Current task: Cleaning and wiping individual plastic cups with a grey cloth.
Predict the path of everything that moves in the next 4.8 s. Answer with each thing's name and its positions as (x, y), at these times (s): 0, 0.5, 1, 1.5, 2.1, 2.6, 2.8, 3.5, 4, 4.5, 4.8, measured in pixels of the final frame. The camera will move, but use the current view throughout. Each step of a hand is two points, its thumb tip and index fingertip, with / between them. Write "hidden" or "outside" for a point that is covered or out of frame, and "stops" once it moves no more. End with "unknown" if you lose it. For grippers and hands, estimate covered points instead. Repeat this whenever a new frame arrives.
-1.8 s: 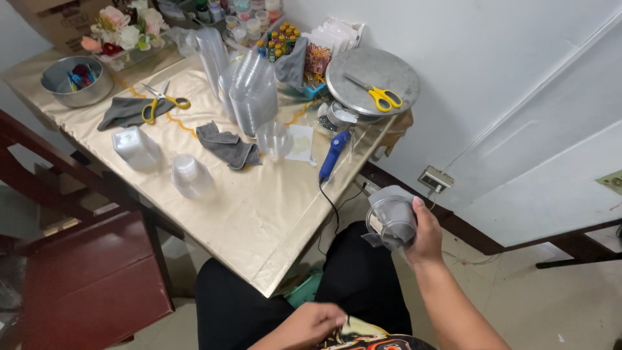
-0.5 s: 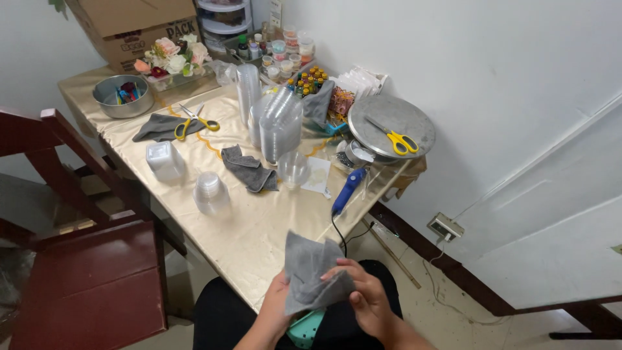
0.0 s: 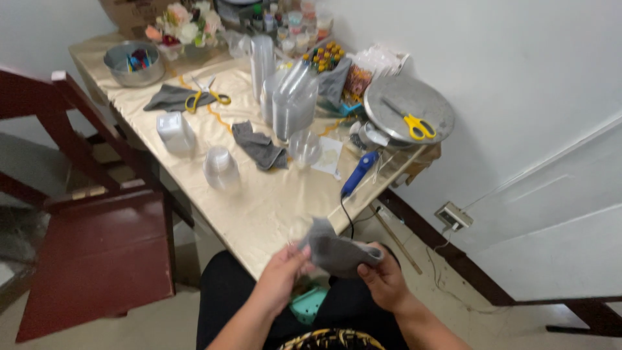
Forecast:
grey cloth: (337, 253) (293, 190) (327, 244) (378, 251) (361, 257) (329, 223) (361, 238) (346, 269) (369, 265) (363, 257) (364, 267)
clear plastic cup: (303, 249) (285, 192) (331, 240) (311, 238) (322, 238) (332, 237) (337, 237) (350, 249) (359, 257) (351, 250) (349, 260)
left hand: (304, 250)/(312, 243) (301, 222)/(306, 206) (332, 258)/(345, 262) (301, 230)/(326, 237) (318, 234)/(339, 238) (333, 239)/(328, 224) (353, 266)/(358, 252) (336, 245)/(353, 253) (368, 301)/(379, 277) (370, 280)/(372, 273) (365, 293)/(355, 295)
right hand: (361, 267)/(354, 255) (365, 255)/(368, 246) (357, 247)/(348, 225) (419, 214)/(414, 199) (402, 220)/(385, 212) (393, 238)/(389, 215) (369, 245)/(362, 232) (351, 283)/(353, 269) (385, 236)/(374, 235) (370, 243)/(367, 240) (381, 239)/(367, 216)

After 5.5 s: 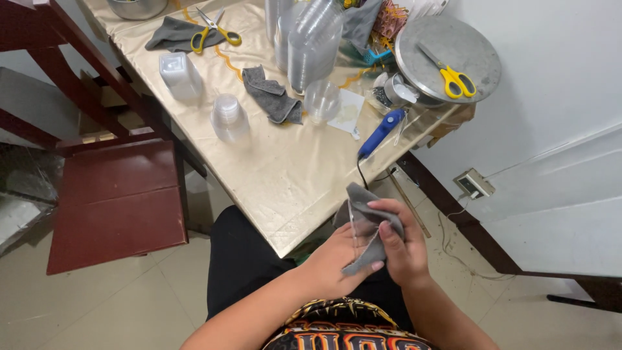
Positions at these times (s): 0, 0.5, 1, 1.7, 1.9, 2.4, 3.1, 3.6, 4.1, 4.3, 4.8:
grey cloth: (371, 228) (365, 237) (361, 240) (355, 202) (373, 257) (368, 256) (368, 254) (367, 248) (373, 244) (393, 223) (328, 244)
clear plastic cup: (362, 231) (347, 224) (350, 230) (365, 215) (358, 247) (319, 106) stops
clear plastic cup: (228, 116) (228, 116) (228, 116) (228, 116) (228, 116) (228, 116) (228, 116) (225, 126) (217, 184) (268, 231) (298, 272)
left hand: (380, 270)/(388, 254) (361, 247)/(379, 223) (349, 241)/(369, 242) (380, 245)/(372, 226) (356, 262)/(353, 257) (339, 124)/(322, 120) (325, 99)/(311, 94) (240, 129)/(228, 108) (221, 155)/(254, 159) (267, 209)/(292, 207) (304, 237)/(302, 236)
right hand: (384, 226)/(378, 202) (365, 279)/(368, 231) (369, 242)/(369, 228) (379, 193)/(367, 189) (382, 228)/(380, 239) (372, 229)/(374, 240) (369, 230)/(372, 237) (368, 224)/(372, 232) (376, 217)/(377, 224) (404, 209)/(388, 206) (330, 258)/(331, 238)

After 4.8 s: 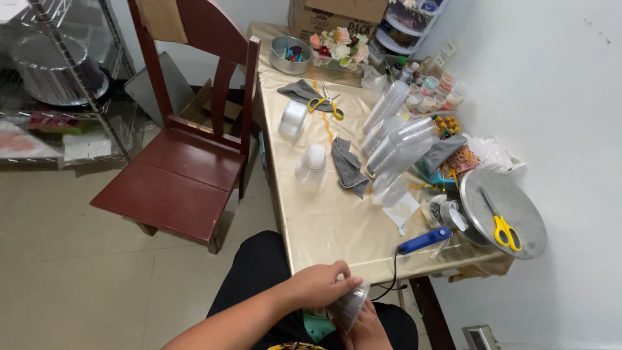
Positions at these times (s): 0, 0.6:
grey cloth: (350, 303) (446, 293)
left hand: (354, 277)/(345, 278) (371, 299)/(360, 304)
right hand: (348, 317)/(353, 301) (439, 295)/(433, 281)

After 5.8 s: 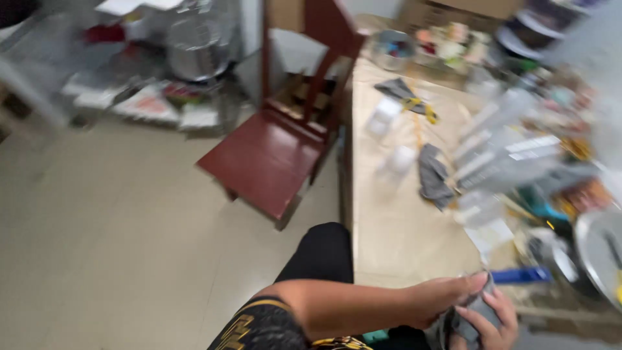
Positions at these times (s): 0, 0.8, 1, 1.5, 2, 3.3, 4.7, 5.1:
grey cloth: (471, 316) (447, 336) (456, 306) (452, 324) (459, 325) outside (430, 323) outside
clear plastic cup: hidden (444, 313) (442, 276) (455, 277) (469, 279) hidden hidden (473, 298)
left hand: outside (441, 313)/(456, 319) (440, 289)/(449, 295) (434, 298)/(463, 332) (452, 279)/(468, 291) (440, 324)/outside (423, 268)/(448, 317) (452, 293)/(459, 293)
right hand: (463, 328)/(473, 314) (433, 347)/(481, 316) (482, 339)/(520, 322) outside/(461, 341) outside/(466, 331) outside outside/(466, 344) outside

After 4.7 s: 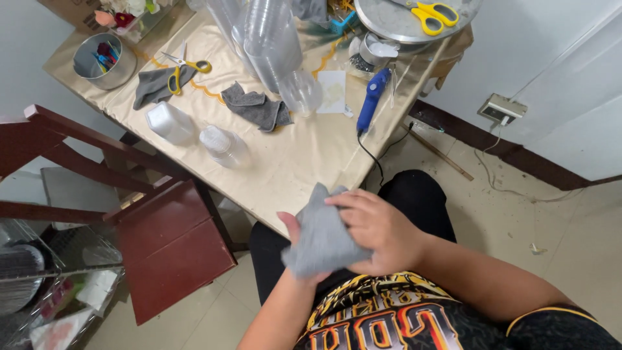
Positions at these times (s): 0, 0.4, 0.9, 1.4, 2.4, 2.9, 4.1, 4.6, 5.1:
grey cloth: (323, 236) (352, 262) (330, 187) (339, 236) (294, 226) (347, 220) (343, 231) (338, 216) (345, 234)
clear plastic cup: hidden (315, 189) (357, 221) (331, 194) (295, 192) (293, 189) hidden (324, 224) (315, 223)
left hand: (287, 202)/(338, 200) (300, 209)/(307, 198) (371, 250)/(378, 238) (309, 216)/(321, 191) (313, 224)/(310, 194) (313, 220)/(304, 189) (366, 257)/(355, 222) (327, 239)/(343, 213) (300, 195)/(307, 216)
right hand: (347, 263)/(338, 234) (369, 279)/(352, 247) (376, 208)/(345, 197) (375, 227)/(396, 222) (393, 165)/(386, 159) (370, 201)/(376, 204) (344, 197)/(330, 194) (337, 217)/(329, 196) (348, 228)/(326, 220)

